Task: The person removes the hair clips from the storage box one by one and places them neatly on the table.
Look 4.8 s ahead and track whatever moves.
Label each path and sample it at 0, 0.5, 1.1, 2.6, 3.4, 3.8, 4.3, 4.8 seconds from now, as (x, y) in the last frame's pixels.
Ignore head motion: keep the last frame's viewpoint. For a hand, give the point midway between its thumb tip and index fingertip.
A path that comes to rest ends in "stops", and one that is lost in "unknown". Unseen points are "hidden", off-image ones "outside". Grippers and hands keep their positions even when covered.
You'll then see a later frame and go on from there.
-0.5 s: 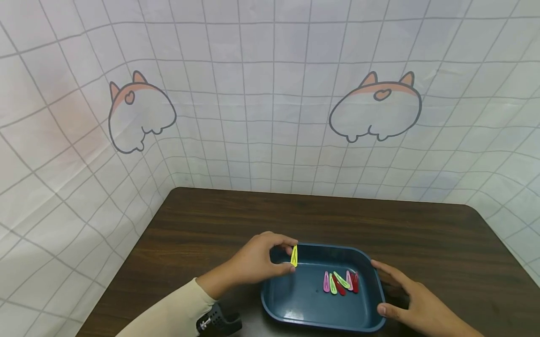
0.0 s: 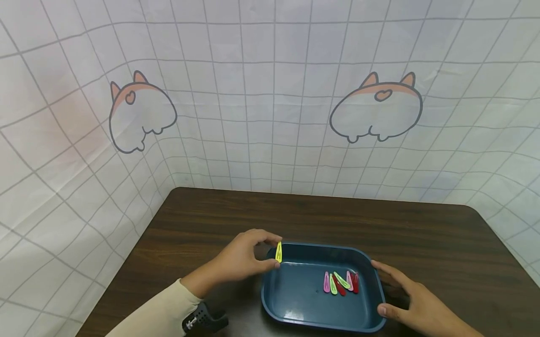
yellow hair clip: (278, 253) (263, 253) (244, 253) (238, 263) stops
left hand: (280, 249) (266, 250) (248, 247) (240, 258) (241, 255) (249, 249) (265, 249) (280, 254)

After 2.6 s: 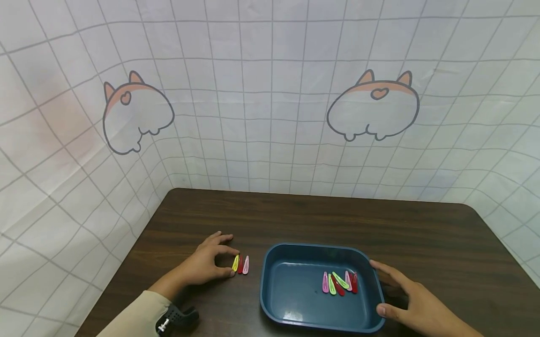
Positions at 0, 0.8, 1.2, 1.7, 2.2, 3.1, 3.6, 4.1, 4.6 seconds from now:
left hand: (238, 259) (239, 256) (247, 250) (263, 249) (278, 254) (303, 260) (315, 262) (323, 264) (329, 267)

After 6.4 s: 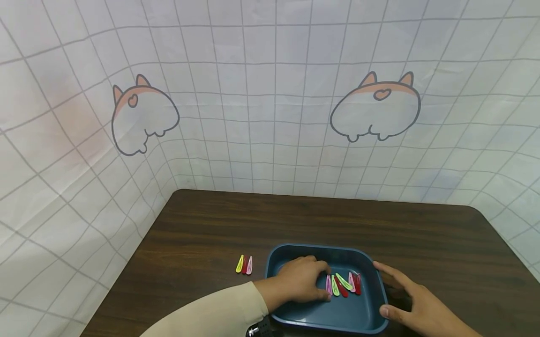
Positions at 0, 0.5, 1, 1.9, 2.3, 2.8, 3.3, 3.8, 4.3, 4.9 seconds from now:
magenta hair clip: (328, 285) (327, 285) (326, 278) (327, 271) (316, 267) (304, 262) (289, 256) (273, 253) (260, 252) (248, 252)
left hand: (328, 281) (326, 281) (325, 275) (326, 265) (316, 263) (304, 257) (290, 251) (274, 249) (261, 247) (250, 248)

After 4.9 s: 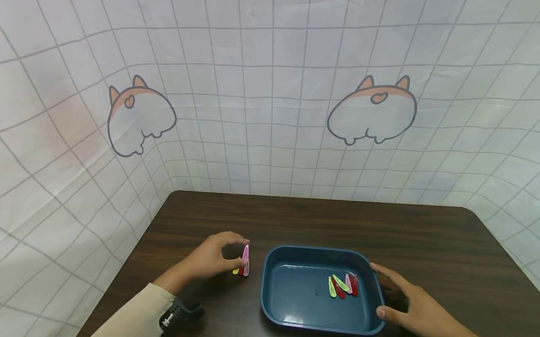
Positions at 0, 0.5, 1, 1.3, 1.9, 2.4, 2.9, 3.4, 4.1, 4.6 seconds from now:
magenta hair clip: (246, 254) (237, 258) (233, 260) (232, 262) (231, 266) stops
left hand: (248, 249) (240, 252) (236, 253) (235, 256) (235, 261) (235, 260) (236, 260) (237, 261) (247, 250) (267, 250)

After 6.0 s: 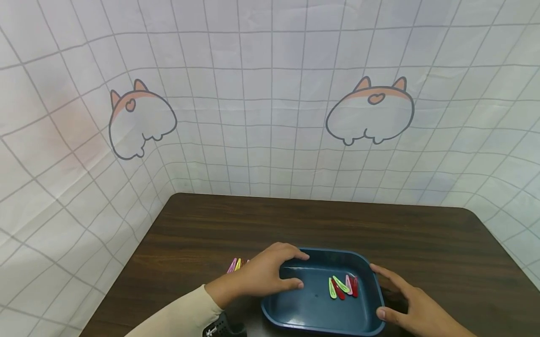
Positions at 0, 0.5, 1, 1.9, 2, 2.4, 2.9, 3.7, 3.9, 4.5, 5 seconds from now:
left hand: (304, 266) (315, 270) (325, 274) (330, 279) stops

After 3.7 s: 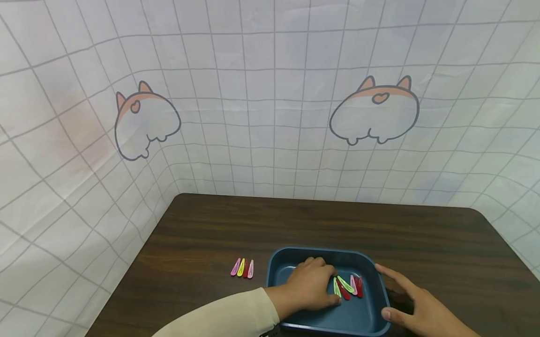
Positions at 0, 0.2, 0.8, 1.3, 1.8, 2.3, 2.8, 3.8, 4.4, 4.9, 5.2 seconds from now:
light green hair clip: (337, 287) (337, 288) (335, 287) (334, 286) (329, 278) (324, 273) (310, 268) (287, 264) (273, 258) (260, 254) (253, 252)
left hand: (335, 284) (336, 284) (333, 284) (334, 283) (329, 272) (324, 268) (310, 263) (288, 259) (274, 253) (262, 249) (256, 249)

